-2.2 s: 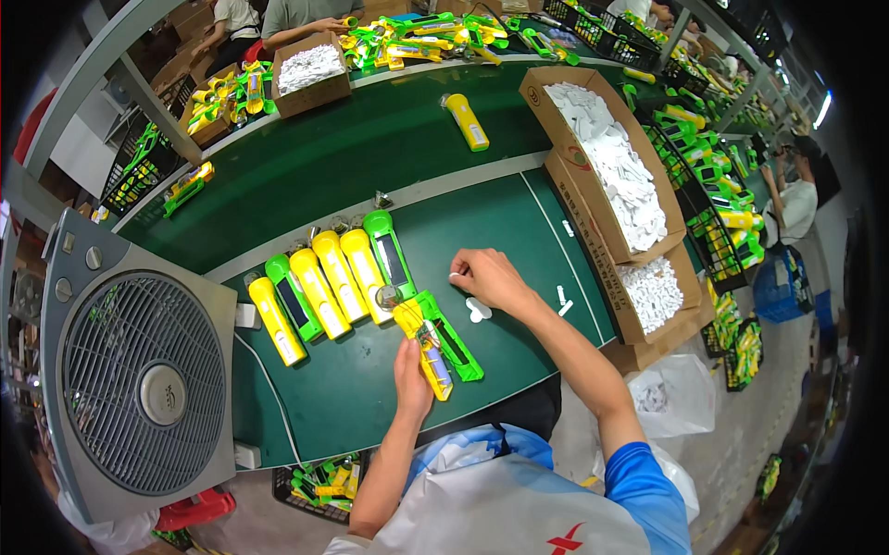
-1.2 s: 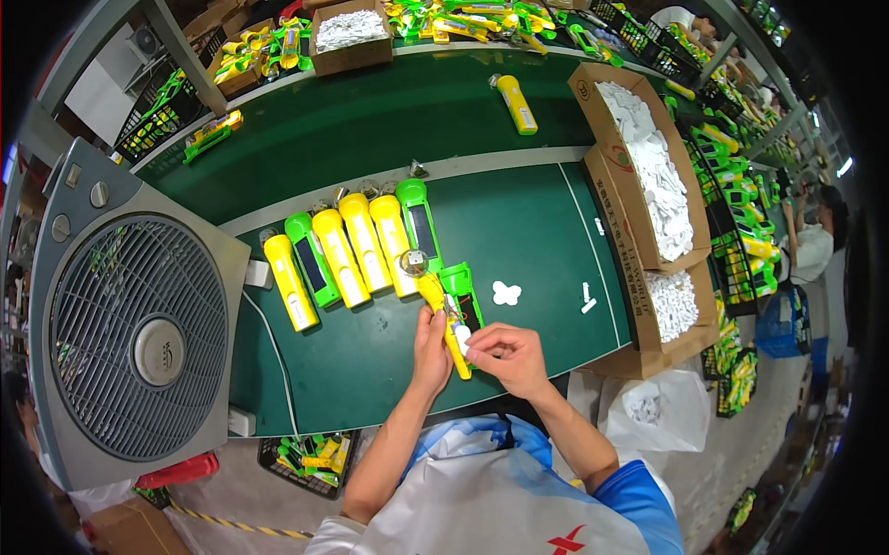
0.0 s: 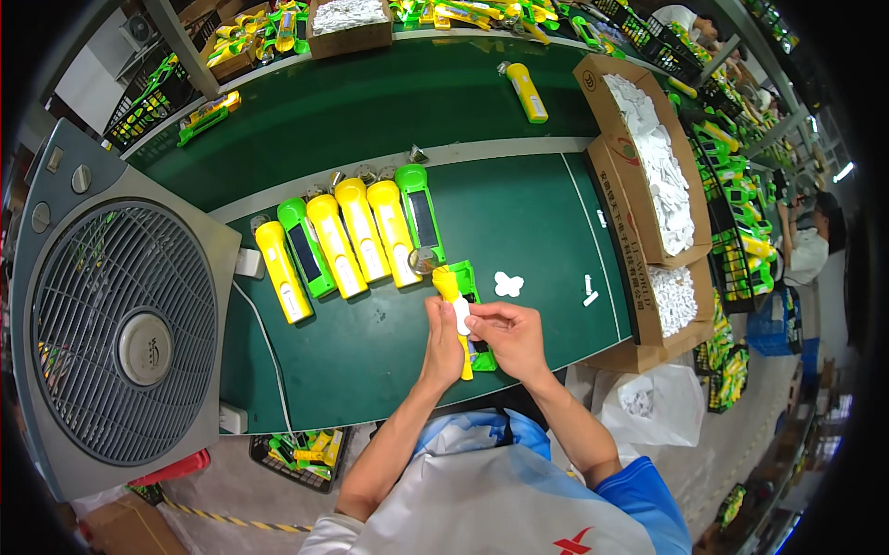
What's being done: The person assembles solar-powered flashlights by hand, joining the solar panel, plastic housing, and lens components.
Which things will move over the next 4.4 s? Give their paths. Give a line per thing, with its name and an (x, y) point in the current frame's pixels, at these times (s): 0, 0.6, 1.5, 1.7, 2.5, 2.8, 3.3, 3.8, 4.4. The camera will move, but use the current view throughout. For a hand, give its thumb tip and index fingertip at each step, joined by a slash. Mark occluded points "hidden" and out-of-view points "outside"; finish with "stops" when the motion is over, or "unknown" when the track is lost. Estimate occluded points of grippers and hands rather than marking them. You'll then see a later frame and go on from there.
yellow flashlight housing: (454, 322) (451, 324) (451, 318) (453, 316) (450, 315) (451, 315) (425, 325) (441, 319) (453, 317)
green solar panel housing: (471, 305) (471, 305) (485, 301) (473, 305) (467, 311) (467, 312) (439, 326) hidden hidden
white oval cover: (463, 315) (455, 316) (447, 309) (452, 306) (456, 311) (458, 312) (414, 319) hidden hidden
left hand: (441, 303)/(456, 308) (435, 303)/(458, 303) (425, 299)/(456, 289) (428, 298)/(453, 289) (433, 300)/(464, 294) (439, 302)/(467, 294) (448, 309)/(443, 302) (431, 319)/(438, 300) (449, 313)/(456, 293)
right hand: (468, 322)/(465, 310) (463, 324)/(463, 313) (486, 318)/(493, 284) (476, 325)/(483, 289) (469, 333)/(474, 297) (466, 335)/(470, 300) (570, 304)/(575, 290) (662, 284)/(666, 279) (646, 288)/(647, 281)

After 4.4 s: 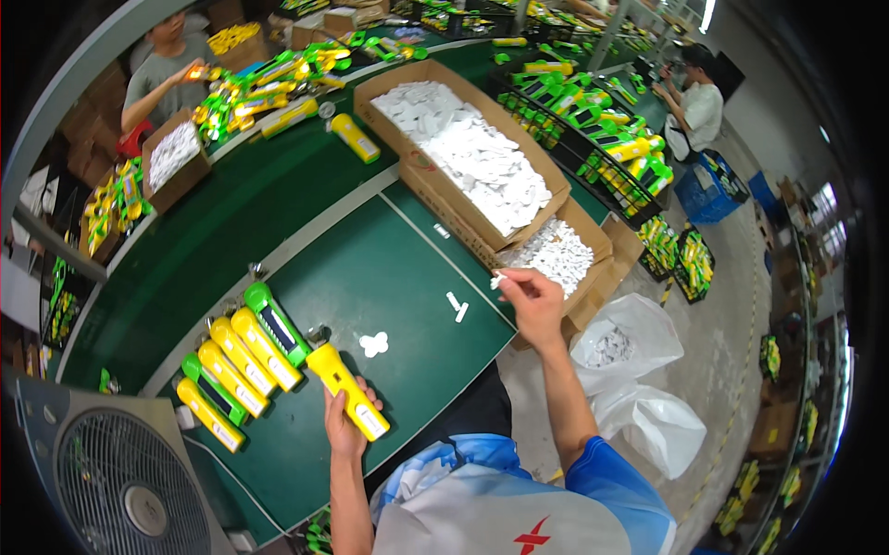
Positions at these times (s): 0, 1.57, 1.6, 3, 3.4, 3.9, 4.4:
yellow flashlight housing: (347, 391) (355, 398) (355, 399) (355, 399) (355, 399) (355, 402) (369, 396)
white oval cover: hidden (340, 387) (340, 388) (336, 387) (337, 387) (341, 393) (362, 407)
small white switch button: (496, 282) (353, 377) (353, 377) (349, 380) (351, 382) (355, 388) hidden
left hand: (340, 391)/(341, 370) (339, 389)/(354, 372) (340, 389)/(355, 371) (334, 389)/(355, 371) (334, 389)/(355, 374) (349, 395)/(351, 369) (386, 409)/(372, 388)
right hand: (507, 275)/(507, 267) (363, 381)/(361, 376) (364, 379)/(361, 375) (363, 390)/(358, 381) (364, 393)/(357, 384) (364, 388)/(356, 372) (372, 407)/(355, 384)

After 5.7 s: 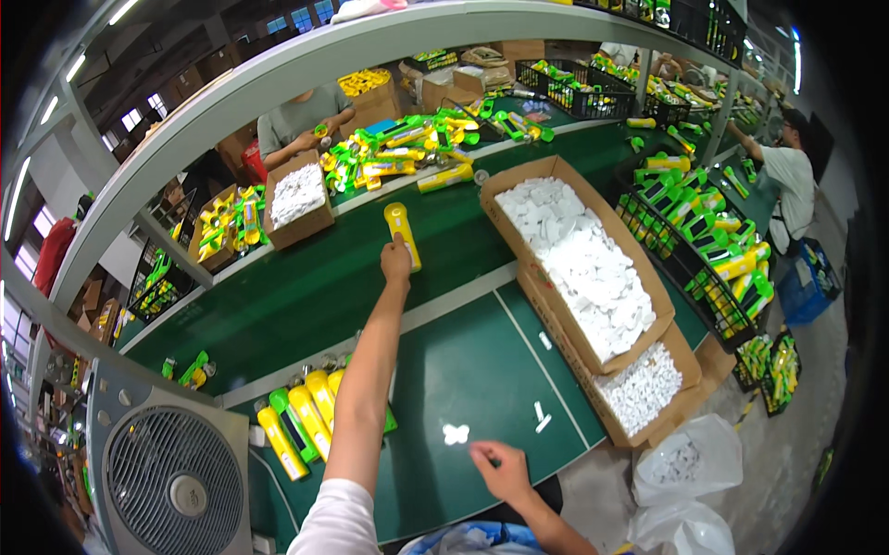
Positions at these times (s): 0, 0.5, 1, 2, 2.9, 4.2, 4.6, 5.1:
yellow flashlight housing: (199, 376) (199, 376) (199, 376) (490, 460) (418, 470) (412, 468) (416, 466) (406, 463)
green solar panel housing: (192, 368) (192, 368) (191, 360) (473, 472) (406, 492) (427, 458) (423, 457) (403, 453)
left hand: (397, 231)/(407, 244) (331, 247)/(326, 246) (216, 353)/(203, 355) (446, 481)/(444, 469) (399, 460)/(415, 442) (411, 455)/(417, 438) (406, 449)/(418, 434) (384, 443)/(408, 430)
right hand: (474, 454)/(472, 446) (484, 461)/(483, 457) (491, 462)/(494, 460) (531, 418)/(489, 417) (429, 485)/(426, 459) (431, 477)/(441, 442) (426, 459)/(433, 437) (456, 432)/(448, 432)

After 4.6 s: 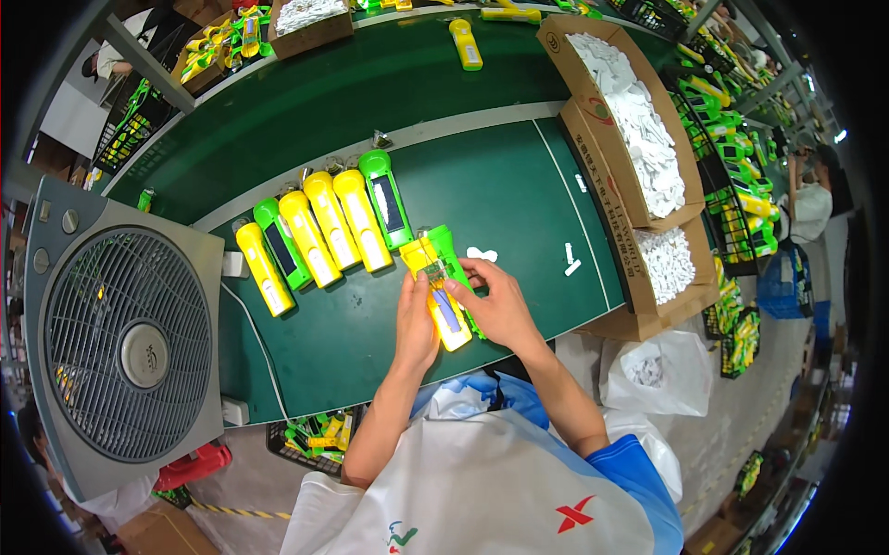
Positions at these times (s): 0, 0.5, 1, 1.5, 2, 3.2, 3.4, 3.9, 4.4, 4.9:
yellow flashlight housing: (436, 294) (417, 290) (416, 284) (414, 284) (422, 286) (441, 291) (440, 293) (439, 295) (422, 307) (431, 300)
green solar panel housing: (456, 277) (447, 265) (460, 261) (459, 256) (476, 254) (459, 254) (458, 256) (458, 259) (446, 275) (445, 277)
small white plastic strip: (572, 268) (572, 268) (572, 268) (572, 268) (572, 267) (484, 314) (484, 313) hidden hidden hidden
left hand: (420, 274)/(434, 258) (400, 262)/(428, 249) (397, 258)/(420, 243) (395, 261)/(435, 249) (413, 263)/(446, 249) (425, 277)/(444, 255) (429, 279)/(431, 255) (424, 284)/(439, 260) (407, 290)/(431, 270) (405, 285)/(443, 266)
right hand: (448, 287)/(456, 262) (488, 256)/(471, 259) (470, 325)/(448, 289) (463, 324)/(448, 296) (580, 272)/(587, 264) (484, 325)/(495, 325) (485, 324)/(495, 320) (477, 335)/(493, 331) (497, 270)/(500, 255) (491, 274)/(495, 264)

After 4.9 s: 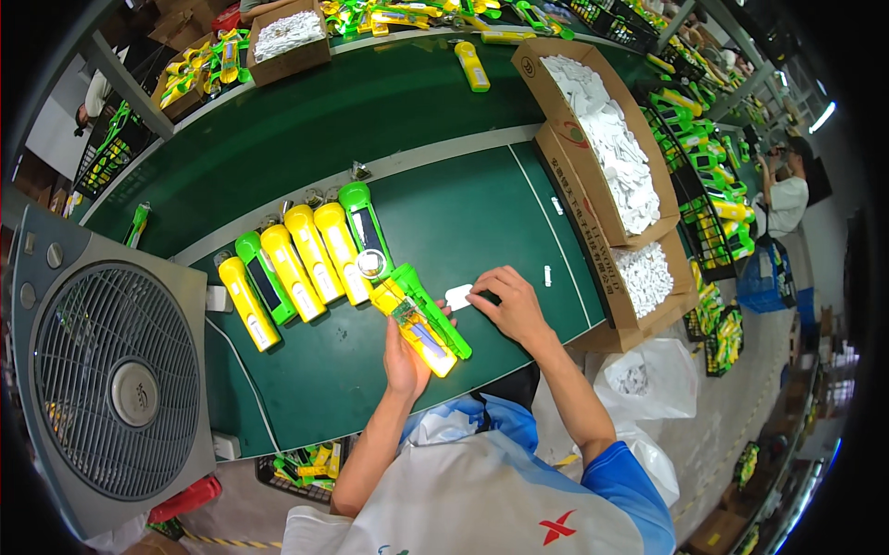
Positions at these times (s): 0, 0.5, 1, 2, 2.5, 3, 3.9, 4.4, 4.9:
yellow flashlight housing: (414, 327) (416, 326) (413, 326) (437, 319) (436, 323) (425, 329) (421, 320) (412, 321) (405, 321)
green solar panel housing: (431, 311) (429, 311) (431, 312) (396, 319) (396, 319) (396, 319) (419, 313) (410, 318) (399, 314)
white oval cover: (461, 300) (475, 336) (477, 371) (418, 320) (408, 317) (409, 325) (411, 316) (395, 315) (395, 320)
left hand: (389, 316)/(425, 295) (391, 313)/(427, 295) (386, 312)/(422, 294) (408, 310)/(442, 289) (409, 312)/(442, 293) (393, 316)/(434, 298) (396, 308)/(425, 299) (400, 303)/(411, 291) (407, 306)/(391, 288)
right hand: (472, 300)/(476, 291) (488, 368)/(483, 348) (493, 387)/(484, 373) (426, 316)/(427, 301) (422, 320)/(415, 307) (453, 325)/(451, 307) (451, 326)/(458, 290) (445, 333)/(452, 302) (434, 333)/(438, 302)

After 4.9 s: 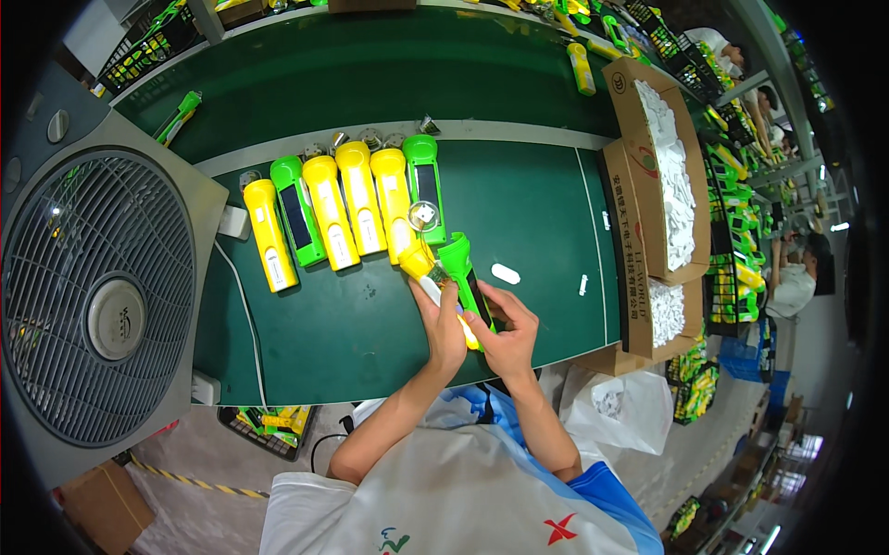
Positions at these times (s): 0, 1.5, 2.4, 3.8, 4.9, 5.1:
yellow flashlight housing: (438, 293) (449, 286) (453, 286) (463, 292) (472, 289) (473, 289)
green solar panel housing: (467, 289) (489, 286) (482, 283) hidden (483, 234) (478, 235)
white oval cover: (431, 290) (457, 295) (463, 293) hidden (457, 277) (459, 278)
left hand: (445, 279)/(431, 256) (463, 289)/(466, 263) (483, 287)/(468, 260) (452, 275)/(471, 271) (489, 293)/(477, 265) (491, 294)/(476, 263)
right hand: (468, 313)/(480, 283) (468, 324)/(484, 293) (476, 322)/(482, 294) (666, 301)/(667, 298) (502, 284)/(507, 275) (506, 289)/(512, 280)

